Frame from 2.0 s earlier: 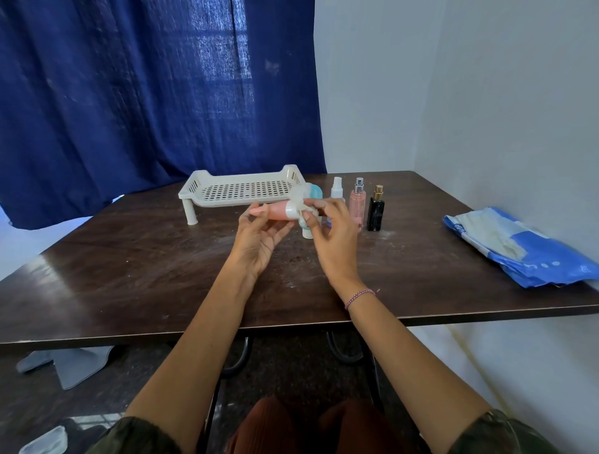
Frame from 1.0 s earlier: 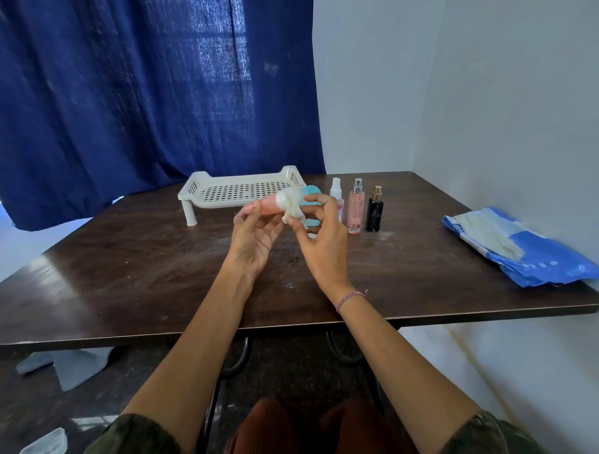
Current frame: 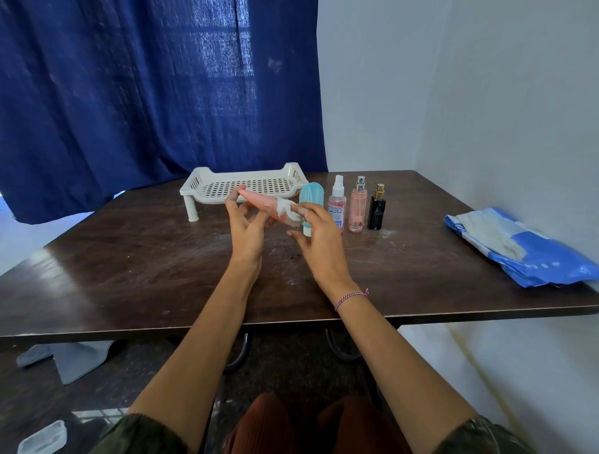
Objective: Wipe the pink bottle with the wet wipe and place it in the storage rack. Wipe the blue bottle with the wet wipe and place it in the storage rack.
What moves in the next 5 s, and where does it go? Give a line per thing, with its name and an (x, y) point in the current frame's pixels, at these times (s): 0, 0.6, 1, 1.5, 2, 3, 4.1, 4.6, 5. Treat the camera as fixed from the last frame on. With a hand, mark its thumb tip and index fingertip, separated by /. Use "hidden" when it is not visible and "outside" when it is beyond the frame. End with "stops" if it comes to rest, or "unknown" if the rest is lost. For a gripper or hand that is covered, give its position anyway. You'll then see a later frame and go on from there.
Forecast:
pink squeeze bottle: (265, 204) (259, 204) (257, 206) (256, 198) (211, 159) (200, 173) (200, 167) stops
white wet wipe: (290, 212) (304, 223) (294, 247) hidden hidden (304, 244) stops
blue squeeze bottle: (312, 202) (312, 202) (312, 202) (312, 202) (312, 202) (312, 202) (314, 205) (291, 204) (269, 216)
left hand: (271, 208)/(245, 189) (262, 208)/(232, 182) (264, 209)/(228, 179) (267, 204)/(239, 192) (193, 180)/(198, 160) (177, 186)/(178, 172) (308, 188)/(305, 181) (282, 188)/(283, 179) (258, 199)/(258, 188)
right hand: (292, 231)/(295, 203) (299, 230)/(303, 213) (282, 234)/(295, 224) (266, 213)/(270, 194) (219, 174)/(227, 165) (211, 187)/(217, 176) (318, 172)/(316, 165) (294, 180)/(294, 172) (270, 188)/(271, 181)

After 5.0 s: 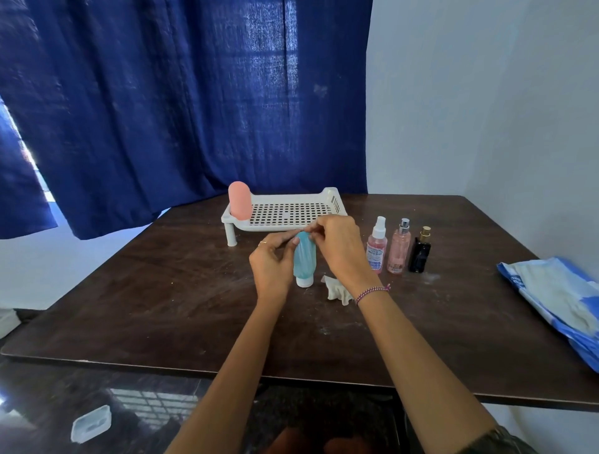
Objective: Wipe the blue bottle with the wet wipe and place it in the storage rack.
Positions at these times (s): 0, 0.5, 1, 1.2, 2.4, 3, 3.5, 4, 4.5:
white wet wipe: (337, 290) (337, 290) (336, 285) (335, 278) (334, 263) (321, 263) (325, 273) (323, 280) (312, 281)
left hand: (296, 239)/(296, 228) (298, 241)/(302, 228) (296, 241)/(300, 227) (296, 243)/(301, 229) (322, 263)/(317, 274) (315, 263)/(314, 264) (309, 269)/(309, 257) (310, 271)/(311, 252) (304, 266)/(306, 255)
right hand: (308, 230)/(309, 221) (326, 247)/(325, 235) (320, 290)/(335, 279) (332, 275)/(336, 268) (339, 258)/(336, 249) (327, 273)/(332, 264) (327, 277)/(324, 261) (336, 266)/(337, 259) (324, 270)/(321, 258)

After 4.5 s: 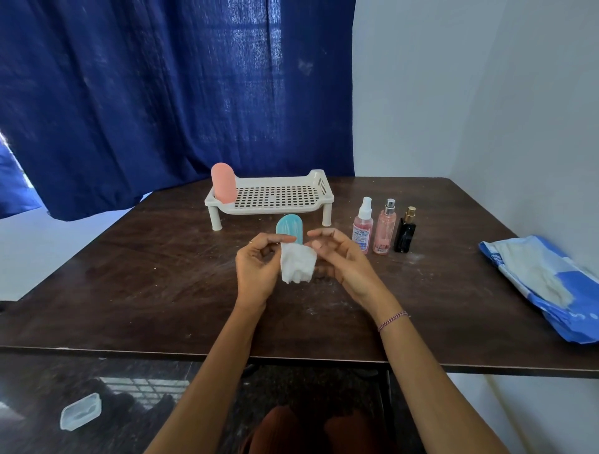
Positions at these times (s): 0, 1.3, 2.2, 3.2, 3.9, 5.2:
white wet wipe: (298, 262) (321, 227) (295, 223) (291, 221) (293, 226) (293, 255)
left hand: (290, 248)/(292, 237) (278, 220)/(276, 213) (283, 225)/(287, 214) (288, 225)/(286, 208) (284, 219)/(281, 208) (288, 220)/(282, 207)
right hand: (310, 251)/(307, 239) (325, 225)/(332, 220) (300, 228)/(299, 212) (297, 227)/(296, 213) (292, 234)/(295, 226) (291, 259)/(295, 249)

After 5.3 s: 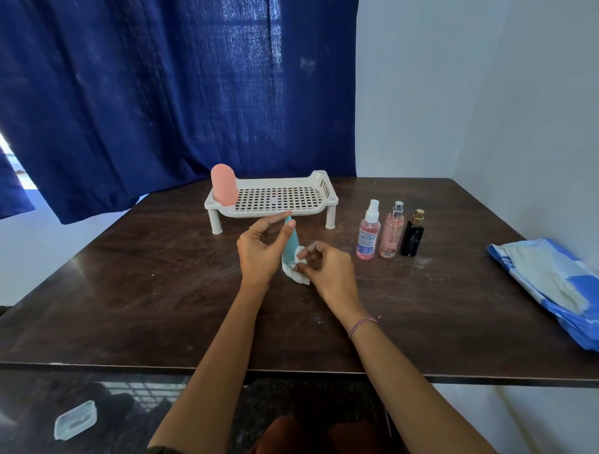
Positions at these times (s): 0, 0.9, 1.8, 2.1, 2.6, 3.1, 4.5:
white wet wipe: (299, 268) (287, 261) (289, 247) (297, 249) (298, 236) (301, 263) (306, 241)
left hand: (292, 224)/(287, 211) (279, 224)/(292, 220) (277, 223)/(292, 221) (279, 222)/(294, 220) (280, 223)/(296, 223) (278, 220)/(294, 217) (277, 224)/(277, 214)
right hand: (295, 266)/(299, 257) (286, 262)/(287, 251) (290, 250)/(291, 241) (300, 247)/(301, 241) (303, 238)/(305, 228) (303, 262)/(300, 258) (308, 241)/(309, 230)

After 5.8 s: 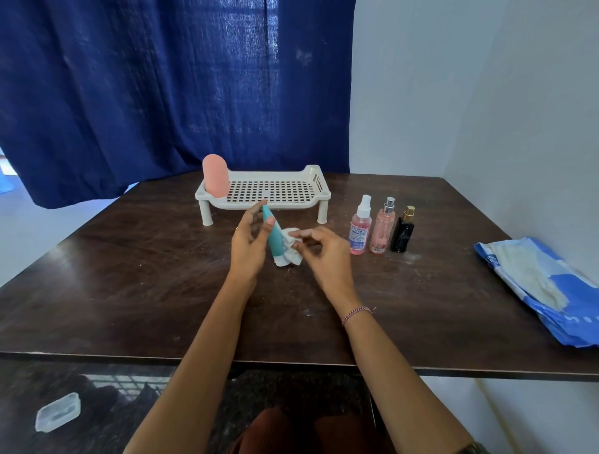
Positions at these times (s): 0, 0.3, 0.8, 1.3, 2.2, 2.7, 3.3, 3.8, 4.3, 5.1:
white wet wipe: (292, 245) (283, 243) (283, 248) (294, 245) (284, 239) (285, 239) (285, 234) (288, 227) (298, 228) (290, 223)
blue squeeze bottle: (275, 236) (273, 235) (273, 236) (278, 236) (283, 239) (284, 241) (286, 242) stops
left hand: (271, 217)/(263, 200) (266, 219)/(263, 201) (264, 217)/(266, 196) (269, 220)/(267, 195) (276, 221)/(279, 196) (280, 222)/(285, 198) (278, 224)/(290, 202) (283, 225)/(292, 205) (284, 227)/(295, 206) (289, 229)/(302, 209)
right hand: (296, 244)/(293, 231) (288, 251)/(282, 234) (283, 251)/(283, 237) (294, 243)/(295, 234) (287, 242)/(286, 231) (286, 241)/(286, 230) (285, 237)/(287, 224) (290, 233)/(292, 220) (298, 228)/(300, 215) (296, 228)/(294, 214)

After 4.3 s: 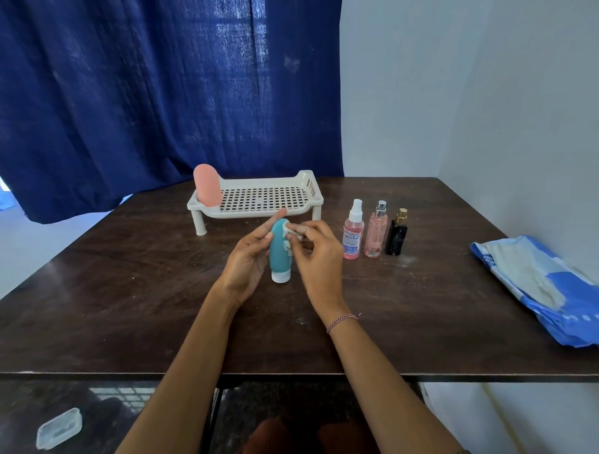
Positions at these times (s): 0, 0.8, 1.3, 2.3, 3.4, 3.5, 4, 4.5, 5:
white wet wipe: (289, 235) (280, 230) (283, 230) (291, 236) (278, 254) (279, 264) (273, 221) (282, 250) (282, 255)
blue squeeze bottle: (280, 250) (281, 254) (281, 254) (277, 247) (268, 245) stops
left hand: (275, 234)/(286, 213) (280, 237)/(293, 216) (280, 238)/(295, 219) (267, 229)/(284, 217) (254, 223)/(259, 212) (253, 223)/(258, 211) (254, 224)/(260, 213) (257, 223)/(260, 211) (257, 222)/(256, 209)
right hand: (289, 235)/(291, 222) (287, 235)/(285, 221) (289, 237)/(285, 222) (293, 245)/(293, 234) (280, 257)/(277, 249) (281, 267)/(277, 259) (273, 218)/(275, 211) (282, 252)/(282, 242) (283, 254)/(282, 245)

